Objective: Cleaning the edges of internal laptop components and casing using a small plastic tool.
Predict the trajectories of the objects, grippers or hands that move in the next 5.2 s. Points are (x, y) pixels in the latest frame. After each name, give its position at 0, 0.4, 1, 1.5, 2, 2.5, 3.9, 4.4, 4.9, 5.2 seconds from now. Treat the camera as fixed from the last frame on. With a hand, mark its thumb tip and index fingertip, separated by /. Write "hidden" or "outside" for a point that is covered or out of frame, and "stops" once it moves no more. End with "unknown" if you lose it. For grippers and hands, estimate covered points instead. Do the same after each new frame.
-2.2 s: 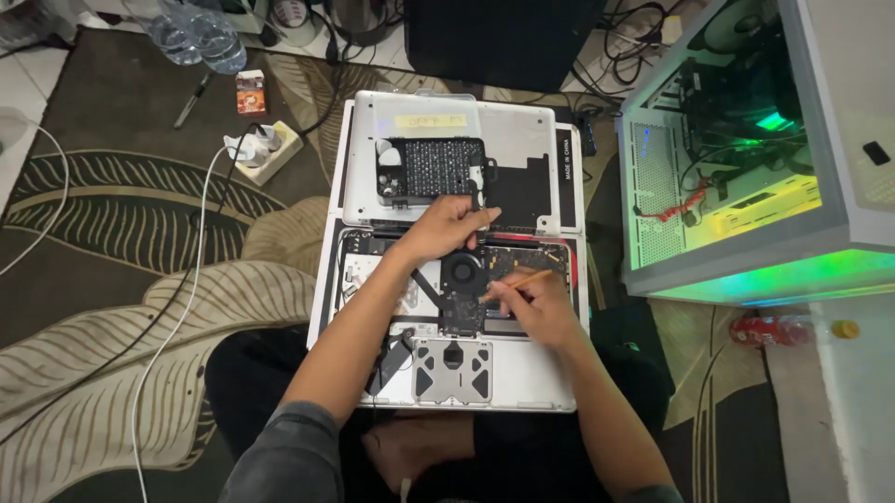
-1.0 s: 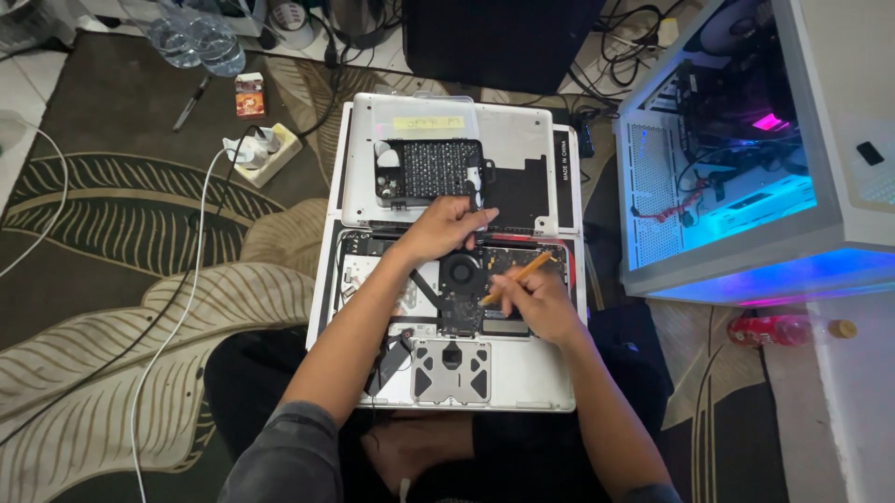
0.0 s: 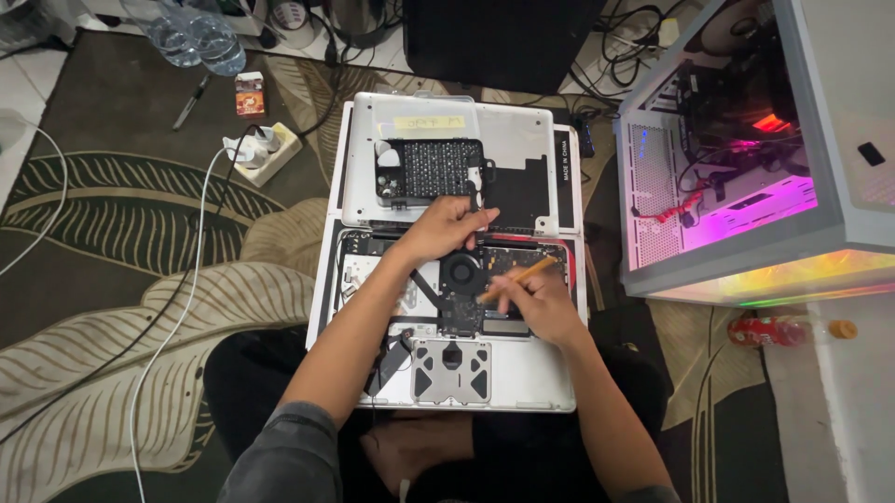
right hand: (499, 281)/(491, 297) (498, 277)/(490, 296) (496, 280)/(487, 287) (496, 279)/(488, 293) (497, 278)/(487, 277) (495, 283)/(490, 275) (498, 286)/(493, 284) (499, 281)/(493, 282) (503, 274)/(503, 283) (507, 273)/(501, 289)

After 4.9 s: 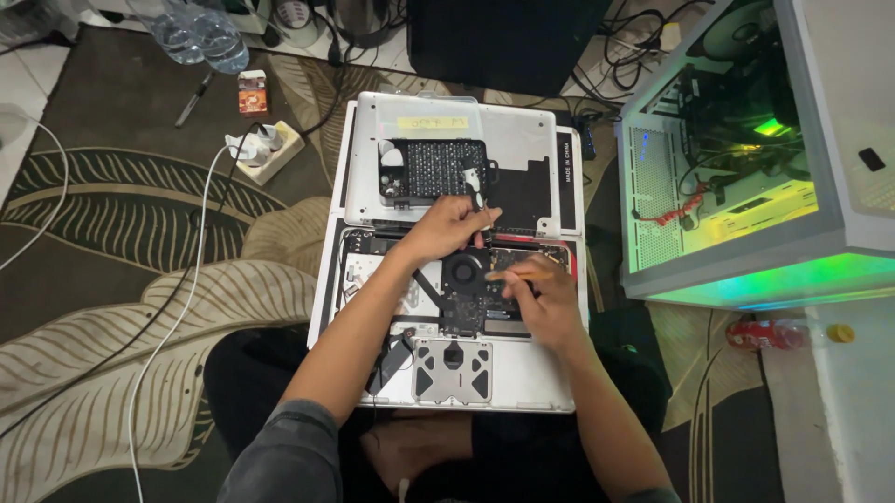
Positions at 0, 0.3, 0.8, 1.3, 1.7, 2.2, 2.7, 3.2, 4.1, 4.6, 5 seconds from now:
small orange-handled brush: (519, 275) (522, 276) (523, 276) (522, 274) (525, 273) (525, 271) (525, 271) (523, 268) (527, 274) (530, 264) (539, 253)
right hand: (504, 274)/(504, 283) (508, 273)/(502, 289) (505, 274)/(506, 291) (509, 274)/(506, 283) (510, 266)/(505, 283) (512, 266)/(505, 282) (514, 265)/(509, 279) (517, 261)/(510, 282) (515, 265)/(510, 283) (523, 254)/(515, 277) (533, 242)/(521, 265)

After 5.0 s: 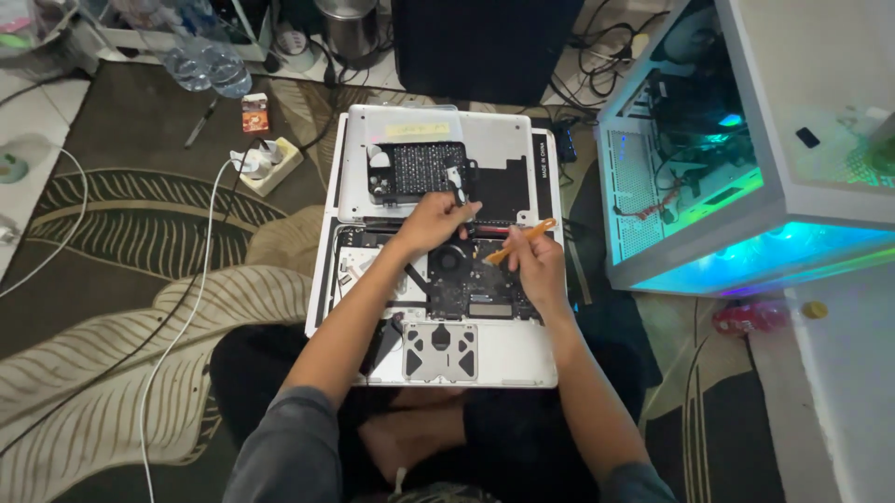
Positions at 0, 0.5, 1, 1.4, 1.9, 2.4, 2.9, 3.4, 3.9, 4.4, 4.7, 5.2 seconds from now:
small orange-handled brush: (520, 242) (523, 249) (517, 317) (430, 377) (403, 372) (408, 363) (414, 354) (415, 358) (429, 359) (556, 289) (564, 226) (514, 250)
right hand: (513, 231)/(504, 254) (518, 237)/(508, 260) (517, 298)/(490, 327) (435, 367)/(425, 329) (394, 385)/(355, 387) (393, 369)/(365, 368) (412, 365)/(383, 358) (412, 371)/(382, 367) (428, 368)/(390, 363) (578, 266)/(544, 289) (575, 209)/(544, 216) (505, 248)/(497, 250)

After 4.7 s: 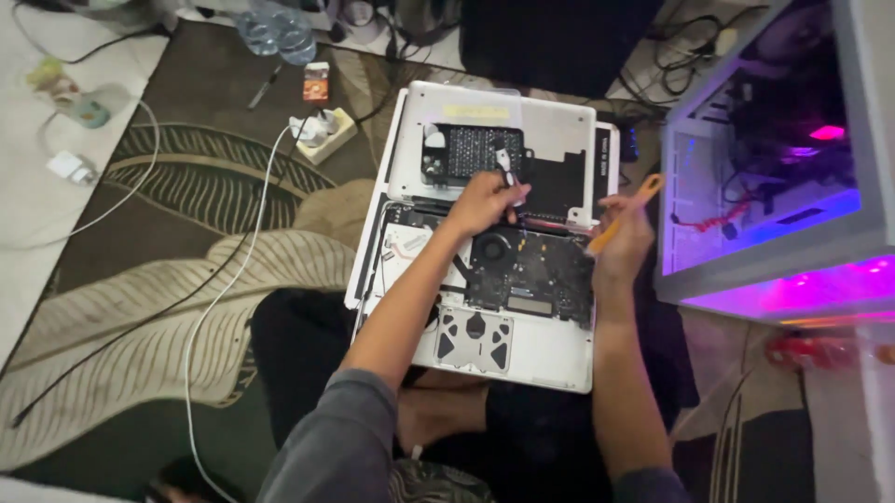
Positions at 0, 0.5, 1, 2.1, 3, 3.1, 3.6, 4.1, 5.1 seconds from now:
small orange-handled brush: (624, 215) (566, 237) (559, 240) (570, 237) stops
right hand: (639, 198)/(602, 204) (557, 233)/(547, 234) (560, 234)/(543, 244) (568, 228)/(555, 244) (573, 230)/(558, 246) (572, 232)/(558, 245) (571, 230)/(553, 241) (575, 226)/(557, 239) (569, 231)/(553, 244)

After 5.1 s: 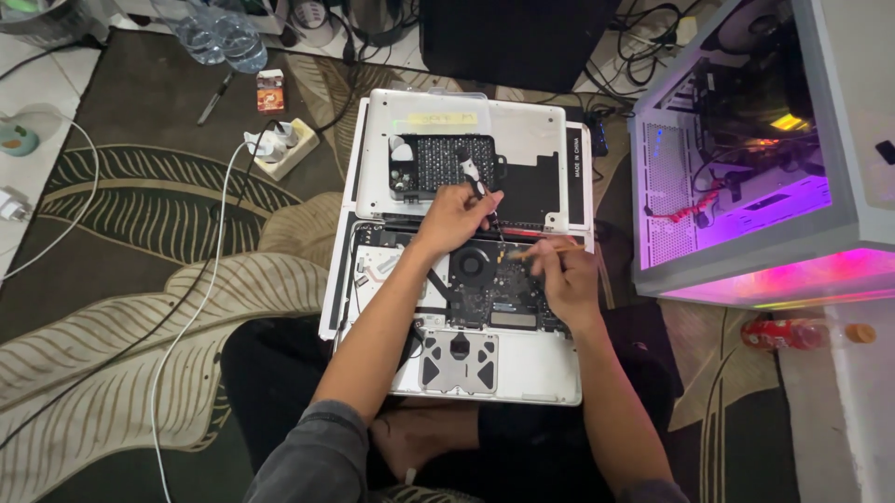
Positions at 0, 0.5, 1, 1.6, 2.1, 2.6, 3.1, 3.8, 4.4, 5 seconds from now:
small orange-handled brush: (548, 250) (549, 251) (550, 248) (552, 246) (552, 243) (555, 236) (556, 236) (557, 233) (559, 233) (565, 230)
right hand: (545, 243)/(530, 256) (551, 241)/(535, 261) (549, 239)/(534, 252) (548, 240)/(533, 248) (547, 237)/(530, 248) (557, 227)/(537, 237) (561, 224)/(538, 237) (562, 222)/(540, 234) (561, 219)/(539, 231) (571, 215)/(546, 228)

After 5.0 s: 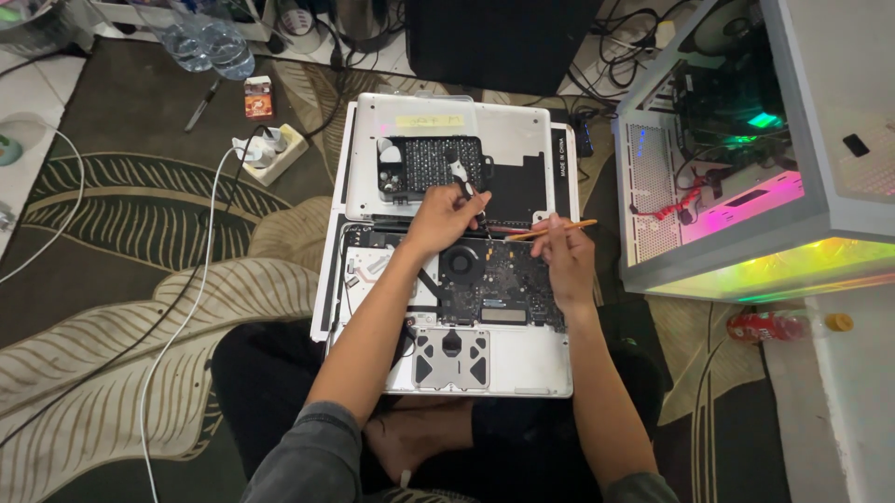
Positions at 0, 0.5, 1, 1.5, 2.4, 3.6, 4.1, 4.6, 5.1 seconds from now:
small orange-handled brush: (551, 231) (554, 227) (555, 227) (554, 229) (545, 238) (545, 248) stops
black screwdriver with white tape: (468, 191) (471, 190) (474, 188) (472, 191) (399, 215) (437, 212) (429, 197) (432, 188) (431, 187)
left hand: (483, 202)/(483, 212) (485, 201)/(484, 213) (486, 202)/(484, 211) (486, 202)/(490, 213) (427, 222)/(414, 256) (459, 224)/(450, 241) (445, 211)/(433, 231) (439, 205)/(424, 231) (441, 204)/(424, 230)
right hand: (556, 216)/(533, 229) (553, 214)/(535, 228) (561, 211)/(539, 226) (558, 214)/(537, 228) (545, 228)/(528, 241) (540, 239)/(523, 253) stops

